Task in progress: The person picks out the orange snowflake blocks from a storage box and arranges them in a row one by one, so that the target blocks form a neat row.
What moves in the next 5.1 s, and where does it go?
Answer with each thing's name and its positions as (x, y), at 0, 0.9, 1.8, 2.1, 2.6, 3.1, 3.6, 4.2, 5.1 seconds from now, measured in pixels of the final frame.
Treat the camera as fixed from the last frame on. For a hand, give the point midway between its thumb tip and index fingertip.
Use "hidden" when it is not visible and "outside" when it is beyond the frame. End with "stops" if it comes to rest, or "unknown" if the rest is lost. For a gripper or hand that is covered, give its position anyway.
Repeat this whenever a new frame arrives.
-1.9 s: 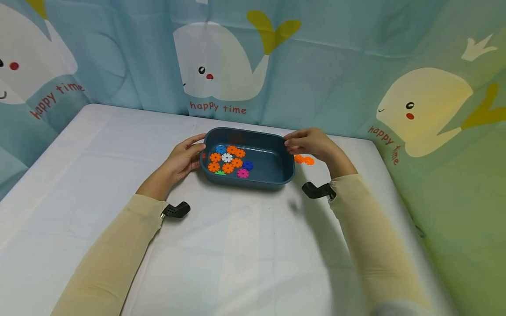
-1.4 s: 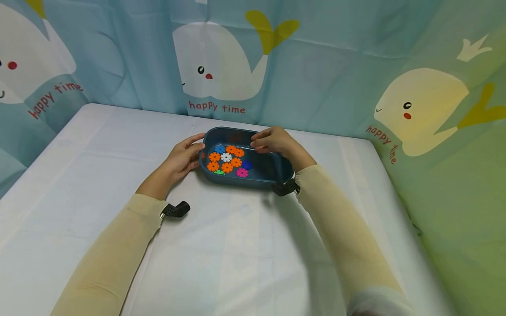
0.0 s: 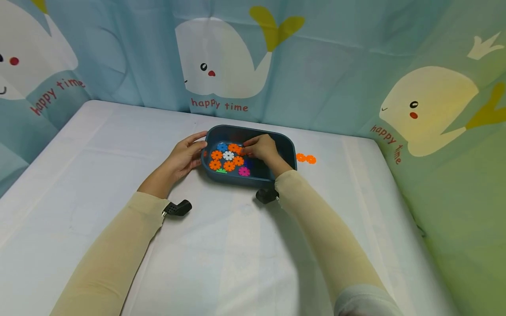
orange snowflake block: (240, 151) (241, 150) (241, 151) (243, 151) (245, 151) (247, 152) (250, 153) (252, 154) (261, 152)
right hand: (252, 149) (251, 150) (253, 150) (254, 150) (256, 150) (258, 150) (261, 150) (263, 151) (273, 149)

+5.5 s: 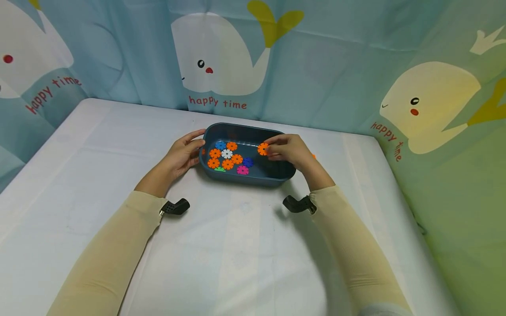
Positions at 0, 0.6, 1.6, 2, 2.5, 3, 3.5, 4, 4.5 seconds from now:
orange snowflake block: (263, 149) (271, 148) (292, 143) (302, 143) (314, 147) (321, 150) (323, 154) (323, 157) (322, 158)
right hand: (276, 146) (284, 146) (305, 142) (316, 142) (328, 145) (334, 149) (334, 152) stops

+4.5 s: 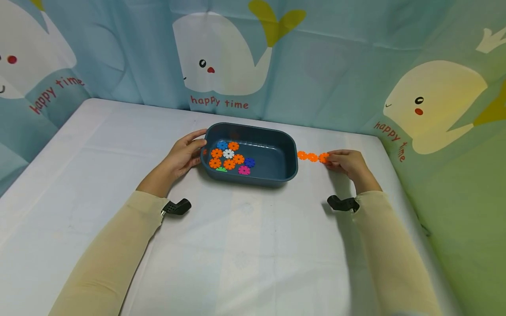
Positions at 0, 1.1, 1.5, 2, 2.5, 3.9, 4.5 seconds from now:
right hand: (336, 156) (337, 157) (337, 156) (319, 134) (272, 128) (244, 141) (244, 144)

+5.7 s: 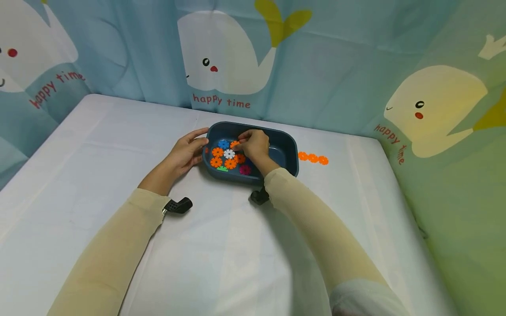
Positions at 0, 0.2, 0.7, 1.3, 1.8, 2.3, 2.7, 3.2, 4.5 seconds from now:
orange snowflake block: (235, 145) (235, 145) (236, 144) (239, 147) (243, 147) (250, 149) (255, 148) (262, 148) (286, 143)
right hand: (246, 143) (246, 144) (246, 145) (250, 145) (254, 145) (261, 147) (266, 146) (273, 144) (297, 141)

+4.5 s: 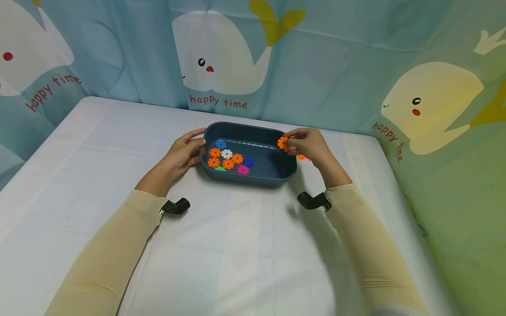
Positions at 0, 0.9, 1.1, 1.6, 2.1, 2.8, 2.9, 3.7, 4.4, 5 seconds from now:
orange snowflake block: (283, 142) (302, 143) (307, 145) (318, 147) (325, 148) (332, 153) (333, 155) (332, 159) stops
right hand: (294, 139) (315, 141) (320, 141) (330, 144) (337, 147) (342, 152) (343, 154) stops

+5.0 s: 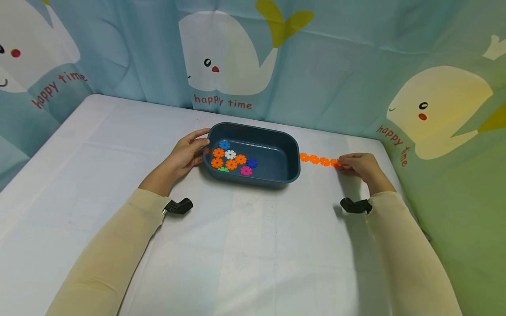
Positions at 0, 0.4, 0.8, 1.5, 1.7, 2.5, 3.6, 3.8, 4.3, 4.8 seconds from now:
right hand: (346, 160) (335, 144) (307, 136) (268, 143) (263, 147) (253, 155) stops

